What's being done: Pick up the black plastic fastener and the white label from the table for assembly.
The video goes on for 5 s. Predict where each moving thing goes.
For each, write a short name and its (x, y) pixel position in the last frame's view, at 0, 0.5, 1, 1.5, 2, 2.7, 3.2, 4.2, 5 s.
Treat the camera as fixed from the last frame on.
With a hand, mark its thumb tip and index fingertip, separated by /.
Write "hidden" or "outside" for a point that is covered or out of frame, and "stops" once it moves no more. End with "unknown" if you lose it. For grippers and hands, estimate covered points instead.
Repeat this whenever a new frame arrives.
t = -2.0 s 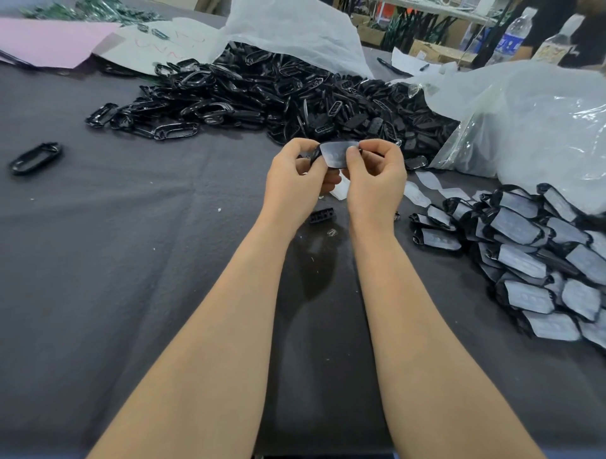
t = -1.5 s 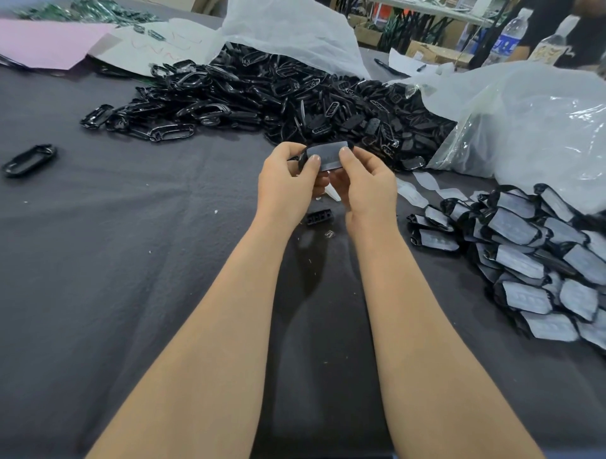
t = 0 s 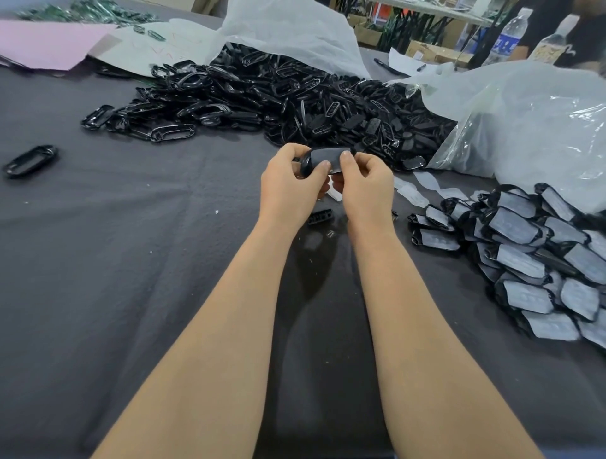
left hand: (324, 161)/(316, 152) (319, 160)/(320, 151) (317, 162)/(319, 148) (325, 161)/(322, 154) (318, 159)/(322, 156) (314, 156)/(316, 153) (322, 160)/(328, 154) (315, 159)/(324, 153) (309, 163)/(315, 164)
right hand: (344, 152)/(340, 157) (337, 159)/(337, 156) (338, 155)/(338, 158) (342, 157)/(342, 159) (337, 158)/(341, 150) (336, 153)/(339, 152) (344, 155)/(352, 154) (326, 157)/(330, 154) (343, 160)/(346, 158)

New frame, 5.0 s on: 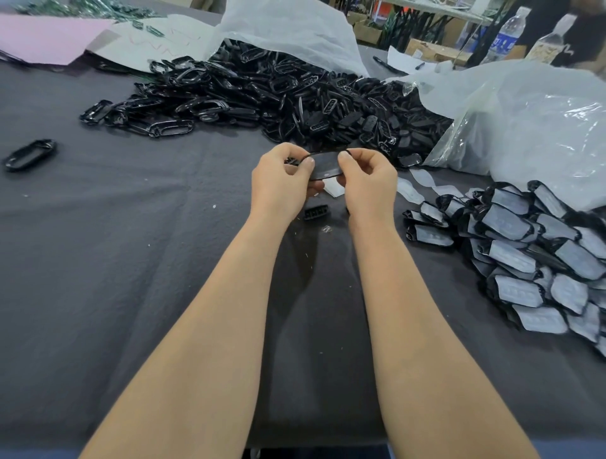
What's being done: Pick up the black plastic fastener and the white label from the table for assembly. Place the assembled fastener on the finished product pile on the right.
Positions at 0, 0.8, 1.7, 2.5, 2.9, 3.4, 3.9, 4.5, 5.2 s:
black oval plastic fastener: (322, 166) (320, 162) (368, 163) (507, 207) (558, 233) stops
translucent white label: (325, 165) (320, 162) (369, 163) (507, 207) (558, 232) stops
black oval plastic fastener: (171, 128) (171, 128) (171, 128) (171, 128) (171, 128) (157, 127) (141, 126) (258, 167) (263, 149)
left hand: (307, 159)/(312, 160) (306, 164)/(307, 151) (350, 163)/(356, 148) (498, 194)/(480, 185) (396, 144)/(392, 141) (135, 117)/(130, 108) (136, 110)/(124, 119) (248, 153)/(247, 166) (253, 138)/(257, 135)
right hand: (341, 156)/(343, 154) (324, 167)/(339, 155) (395, 153)/(397, 157) (541, 214)/(544, 214) (436, 167)/(437, 156) (176, 152)/(172, 142) (166, 147)/(165, 142) (259, 179)/(257, 162) (289, 171)/(294, 174)

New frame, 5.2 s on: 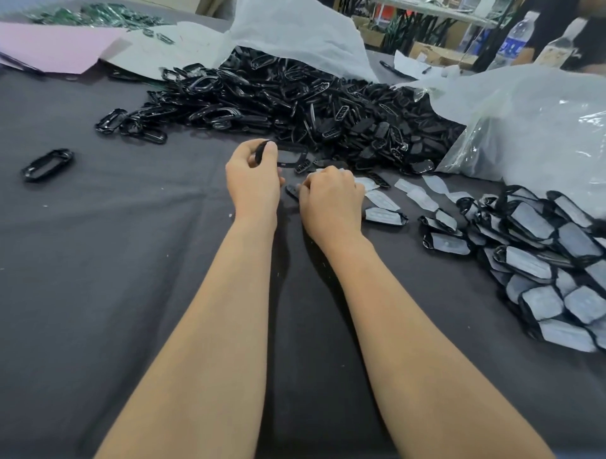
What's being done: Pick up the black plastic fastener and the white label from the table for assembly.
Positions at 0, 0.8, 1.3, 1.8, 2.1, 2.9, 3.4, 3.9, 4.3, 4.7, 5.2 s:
black oval plastic fastener: (276, 156) (320, 160) (325, 164) (329, 160) (331, 162) (295, 149) (308, 155) (311, 157) (312, 158) (312, 158) (325, 163)
small black plastic insert: (294, 192) (327, 162) (326, 163) (330, 160) (332, 162) (298, 149) (311, 155) (314, 157) (315, 158) (316, 158) hidden
translucent white label: hidden hidden hidden hidden hidden (321, 179) (349, 147) (351, 143) (345, 173) (356, 161) (332, 163)
left hand: (267, 146)/(271, 143) (300, 163)/(309, 151) (318, 163)/(317, 155) (320, 157)/(320, 150) (318, 160)/(325, 151) (280, 154)/(277, 144) (295, 155)/(294, 144) (298, 156)/(299, 145) (298, 159)/(295, 150) (299, 160)/(296, 148) (319, 162)/(322, 153)
right hand: (303, 178)/(307, 181) (340, 157)/(337, 156) (332, 162)/(340, 155) (344, 159)/(349, 156) (345, 162)/(351, 160) (327, 188)/(317, 179) (361, 156)/(362, 144) (342, 161)/(353, 155) (355, 162)/(350, 155) (372, 155)/(370, 156) (346, 159)/(343, 160)

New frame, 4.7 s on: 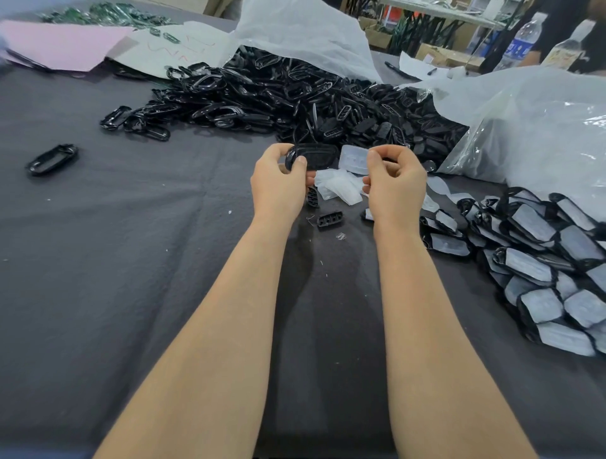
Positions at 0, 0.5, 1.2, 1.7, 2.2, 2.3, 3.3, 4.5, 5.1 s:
black oval plastic fastener: (312, 157) (324, 161) (330, 163) (330, 163) (330, 163) (330, 164) (330, 164) (329, 160) (334, 160)
translucent white label: (355, 160) (331, 161) (332, 164) (333, 163) (333, 164) (333, 164) (333, 164) (330, 158) (337, 159)
left hand: (299, 158)/(296, 147) (318, 161)/(321, 152) (312, 157)/(323, 150) (320, 162)/(321, 154) (321, 162)/(322, 154) (322, 162)/(323, 154) (321, 164)/(321, 156) (319, 160)/(320, 154) (325, 162)/(326, 154)
right hand: (371, 155)/(369, 155) (345, 158)/(342, 159) (349, 160)/(346, 160) (343, 162)/(341, 162) (340, 163)/(339, 165) (341, 164)/(340, 165) (338, 166)/(338, 165) (343, 156)/(348, 154) (352, 155)/(363, 153)

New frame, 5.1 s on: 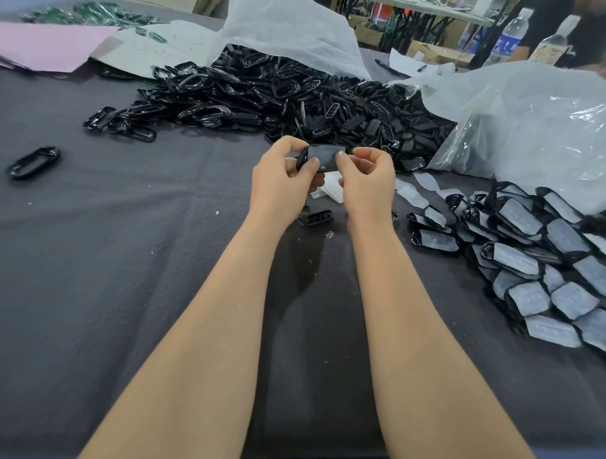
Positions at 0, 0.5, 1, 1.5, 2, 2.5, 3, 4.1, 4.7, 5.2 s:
black oval plastic fastener: (322, 158) (318, 158) (320, 160) (320, 158) (322, 162) (305, 165) (315, 169) (314, 167) (315, 169) (321, 170)
translucent white label: (325, 157) (321, 158) (323, 160) (323, 157) (325, 161) (307, 165) (316, 169) (316, 166) (318, 168) (322, 170)
left hand: (313, 160)/(313, 153) (311, 159)/(309, 150) (318, 157)/(313, 152) (317, 161)/(315, 150) (308, 168)/(318, 152) (302, 164)/(306, 157) (309, 166)/(319, 159) (305, 169)/(306, 156) (312, 171)/(309, 155) (313, 177)/(325, 165)
right hand: (340, 153)/(351, 151) (341, 153)/(339, 151) (337, 159)/(339, 155) (334, 162)/(339, 152) (340, 164)/(340, 158) (317, 163)/(320, 159) (328, 165)/(328, 164) (318, 169)/(332, 162) (331, 171)/(336, 166) (322, 163)/(334, 163)

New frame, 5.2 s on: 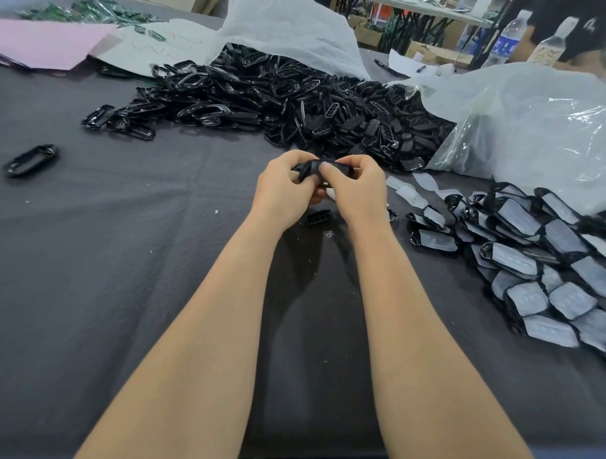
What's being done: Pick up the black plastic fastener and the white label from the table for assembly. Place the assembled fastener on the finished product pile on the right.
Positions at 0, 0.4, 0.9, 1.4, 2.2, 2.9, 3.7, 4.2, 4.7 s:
black oval plastic fastener: (321, 169) (321, 172) (318, 167) (327, 166) (526, 217) (513, 234) hidden hidden hidden
translucent white label: (322, 169) (325, 172) (320, 167) (328, 166) (528, 216) (513, 233) hidden hidden hidden
left hand: (313, 177)/(325, 164) (312, 176)/(319, 163) (301, 170)/(308, 151) (305, 167)/(310, 149) (488, 217)/(483, 207) (270, 138)/(269, 129) (208, 131)/(208, 123) (224, 131)/(227, 124) (246, 123)/(254, 125)
right hand: (322, 162)/(334, 162) (344, 167)/(337, 159) (330, 171)/(333, 170) (347, 169)/(347, 151) (534, 231)/(544, 228) (306, 154)/(302, 150) (268, 142)/(281, 138) (281, 140)/(278, 144) (295, 139)/(292, 124)

